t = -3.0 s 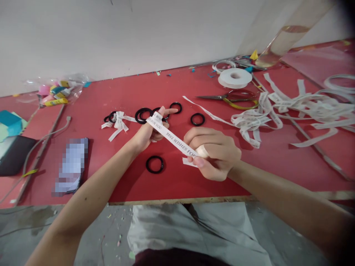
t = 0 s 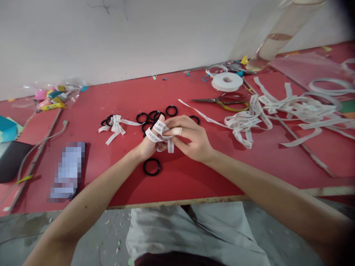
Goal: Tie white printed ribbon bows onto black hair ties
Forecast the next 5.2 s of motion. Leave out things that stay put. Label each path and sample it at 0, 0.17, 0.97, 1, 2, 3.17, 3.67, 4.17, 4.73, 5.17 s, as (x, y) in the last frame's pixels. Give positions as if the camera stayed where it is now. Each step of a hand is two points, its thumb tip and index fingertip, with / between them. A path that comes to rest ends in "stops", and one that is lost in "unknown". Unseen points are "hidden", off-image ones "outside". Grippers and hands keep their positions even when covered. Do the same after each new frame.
white printed ribbon: (158, 132) (157, 131) (158, 128) (157, 128) (160, 128) (171, 136) (161, 126) (169, 131) (172, 140) (169, 137)
black hair tie: hidden hidden (142, 125) (143, 125) (144, 122) (172, 149) (167, 136) (173, 129) (180, 127) (182, 124)
left hand: (165, 114)/(162, 136) (166, 117)/(166, 138) (165, 115)/(177, 118) (163, 113)/(177, 119) (166, 115)/(167, 140) (168, 144)/(181, 131) (159, 134)/(165, 125) (174, 138)/(180, 127) (181, 151)/(184, 137) (181, 147)/(172, 144)
right hand: (171, 134)/(163, 139) (170, 139)/(161, 139) (184, 118)/(177, 118) (183, 118)/(176, 119) (178, 119)/(175, 121) (177, 126)/(173, 128) (173, 128)/(171, 112) (177, 125)/(174, 125) (183, 120)/(180, 121) (184, 118)/(181, 119)

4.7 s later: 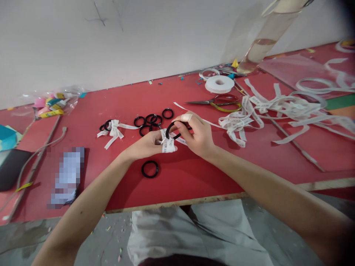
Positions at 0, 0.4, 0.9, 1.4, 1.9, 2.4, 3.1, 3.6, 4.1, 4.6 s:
white printed ribbon: (168, 143) (165, 139) (162, 135) (160, 135) (156, 122) (161, 133) (148, 125) (142, 124) (148, 128) (154, 132)
black hair tie: (175, 130) (177, 127) (179, 127) (177, 126) (200, 123) (175, 130) (175, 133) (176, 134) (177, 131) hidden
left hand: (177, 152)/(180, 139) (176, 149)/(168, 146) (168, 137)/(175, 119) (166, 133)/(177, 121) (148, 111)/(166, 108) (173, 136)/(171, 115) (149, 114)/(172, 111) (135, 105)/(163, 103) (147, 110)/(167, 108) (152, 113)/(167, 109)
right hand: (177, 122)/(175, 124) (179, 120)/(176, 122) (182, 121)/(178, 122) (179, 120)/(174, 119) (216, 93)/(209, 119) (167, 133)/(165, 132) (176, 128)/(176, 128) (175, 130)/(176, 133) (164, 145)/(159, 146) (162, 143)/(155, 142)

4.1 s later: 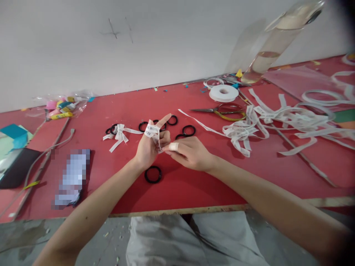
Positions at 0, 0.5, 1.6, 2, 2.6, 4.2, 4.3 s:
white printed ribbon: (154, 134) (159, 138) (160, 139) (160, 138) (162, 139) stops
left hand: (154, 116)/(172, 115) (158, 119)/(172, 116) (158, 120)/(176, 120) (159, 120)/(176, 120) (163, 122)/(178, 121) (167, 124)/(183, 125) (167, 124)/(184, 125)
right hand: (168, 151)/(164, 151) (167, 148)/(160, 147) (166, 143)/(166, 141) (166, 142)/(161, 142) (167, 141)/(167, 141) (170, 142)/(163, 141) (170, 142)/(163, 141)

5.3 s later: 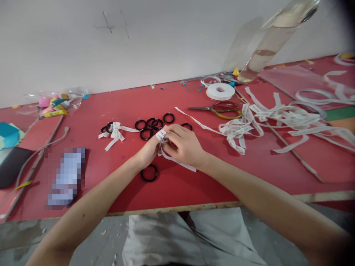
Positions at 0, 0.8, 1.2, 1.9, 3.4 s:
left hand: (166, 127)/(171, 138) (171, 128)/(174, 135) (170, 126)/(173, 135) (171, 128)/(165, 140) (174, 129)/(166, 139)

